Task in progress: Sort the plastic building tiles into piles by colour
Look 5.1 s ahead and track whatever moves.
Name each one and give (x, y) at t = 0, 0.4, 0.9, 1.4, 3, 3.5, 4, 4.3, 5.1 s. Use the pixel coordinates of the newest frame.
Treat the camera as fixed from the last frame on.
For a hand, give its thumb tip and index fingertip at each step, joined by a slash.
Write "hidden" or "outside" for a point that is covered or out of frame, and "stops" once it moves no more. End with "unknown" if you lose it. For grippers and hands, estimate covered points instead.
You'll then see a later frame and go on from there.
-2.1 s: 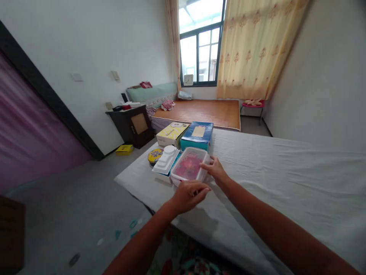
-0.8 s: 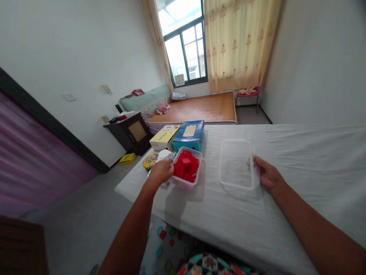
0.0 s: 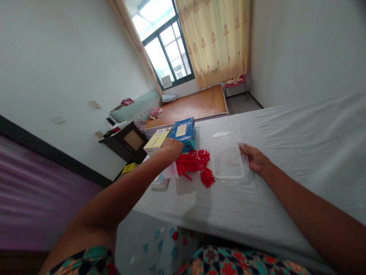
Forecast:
clear plastic container: (174, 157) (176, 151) (178, 142) (236, 159) (213, 129) (206, 128) stops
clear plastic lid: (226, 157) (227, 155) (235, 147) (251, 136) (212, 120) (206, 121) stops
small white box: (160, 184) (160, 184) (160, 184) (160, 184) (160, 184) (160, 176) (166, 177) (166, 177) (167, 163)
white moulded lid: (157, 180) (157, 180) (157, 180) (157, 180) (157, 180) (157, 180) (161, 170) (159, 157) (234, 143)
bunch of red tiles: (188, 165) (198, 169) stops
bunch of blue tiles: hidden hidden hidden hidden hidden hidden hidden (163, 175) (176, 162)
right hand: (239, 148)/(239, 147) (240, 147)/(240, 146) (253, 139)/(253, 139) (269, 134)/(267, 133) (212, 120)/(214, 120) (206, 123)/(209, 116) (163, 165)/(161, 153) (166, 149)/(168, 142) (241, 144)/(239, 144)

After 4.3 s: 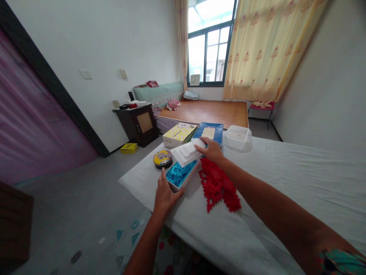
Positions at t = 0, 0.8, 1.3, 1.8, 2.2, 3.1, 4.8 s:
small white box: (182, 176) (192, 161) (197, 152) (208, 151) (209, 147) (262, 188) (269, 154)
white moulded lid: (188, 152) (279, 171) (276, 172) (276, 171) (276, 171) (297, 169) (270, 148)
bunch of blue tiles: (181, 173) (200, 165) (205, 169) (217, 165) (215, 165) (215, 169) (215, 169)
left hand: (182, 187)/(163, 168) (190, 179)/(201, 160) (190, 173)/(207, 159) (202, 169)/(218, 156) (203, 164)/(219, 151) (259, 207)/(248, 170) (202, 159)/(205, 152)
right hand: (196, 147)/(198, 139) (286, 175)/(278, 173) (284, 174)/(277, 172) (285, 174)/(277, 172) (284, 174)/(277, 172) (313, 172)/(311, 162) (275, 135)/(278, 139)

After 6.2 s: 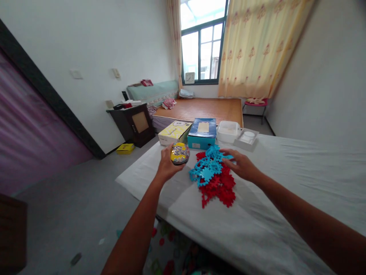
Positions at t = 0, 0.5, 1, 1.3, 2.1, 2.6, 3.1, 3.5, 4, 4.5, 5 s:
round black tin: (180, 160) (208, 169) (205, 153) (209, 148) (214, 155) (237, 166) (247, 173) (256, 146) (259, 141) (259, 139) (258, 135)
round yellow tin lid: (180, 153) (215, 162) (249, 163) (269, 164) (273, 165) (282, 166) (279, 173) (282, 136) (259, 132) (251, 126) (251, 126)
bunch of white tiles: hidden hidden (204, 155) (213, 159) (221, 171) stops
left hand: (183, 165)/(173, 144) (216, 180)/(204, 151) (201, 163)/(205, 140) (204, 157)/(206, 136) (201, 168)/(211, 144) (222, 180)/(225, 149) (236, 188)/(239, 156) (216, 154)/(211, 135) (192, 150)/(191, 143) stops
right hand: (223, 160)/(219, 151) (208, 174)/(208, 148) unknown

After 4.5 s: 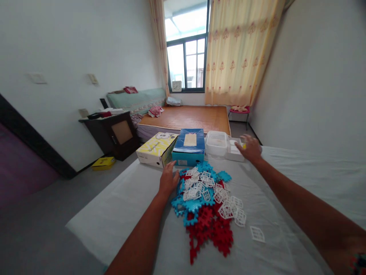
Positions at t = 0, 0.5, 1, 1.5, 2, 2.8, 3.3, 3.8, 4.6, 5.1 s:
turquoise shoebox: (189, 156) (189, 156) (189, 156) (189, 150) (192, 150) (187, 147) (188, 145) (189, 143) (186, 137) (196, 148)
blue shoebox lid: (190, 141) (190, 141) (219, 117) (258, 161) (261, 168) (263, 167) (261, 166) (261, 167) (260, 166) (263, 166)
bunch of lime green tiles: hidden hidden (189, 148) (190, 147) (192, 146) (190, 151) (190, 153) (191, 155) (200, 165) (206, 184)
left hand: (177, 171)/(177, 162) (176, 172)/(177, 163) (172, 170)/(172, 163) (175, 148)/(173, 147) (179, 147)/(176, 151) (174, 164)/(173, 165) unknown
right hand: (234, 144)/(237, 140) (198, 154)/(196, 151) (236, 126)/(234, 127) (298, 180)/(295, 177) (298, 186)/(295, 181) (302, 187)/(300, 181) stops

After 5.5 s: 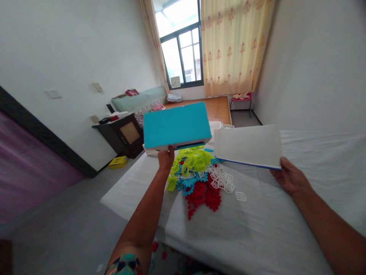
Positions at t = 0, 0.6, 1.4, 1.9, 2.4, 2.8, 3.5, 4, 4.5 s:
turquoise shoebox: (190, 141) (190, 148) (187, 167) (203, 156) (283, 138) (270, 133) (237, 139) stops
blue shoebox lid: (248, 146) (239, 118) (186, 149) (203, 136) (283, 127) (270, 125) (255, 128) stops
right hand: (280, 160)/(278, 154) (265, 135)/(266, 132) (210, 146)/(205, 147) (227, 144)/(223, 142) (303, 136)/(304, 139) (287, 135)/(286, 133) (267, 132)/(269, 123) (211, 153)/(207, 148) (191, 158)/(186, 154)

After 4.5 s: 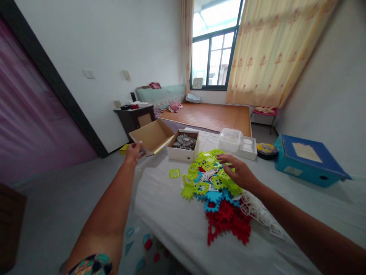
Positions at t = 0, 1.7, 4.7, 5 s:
white shoebox: (184, 147) (201, 137) (219, 135) (200, 125)
bunch of grey tiles: (185, 142) (200, 141) (213, 177) (213, 177)

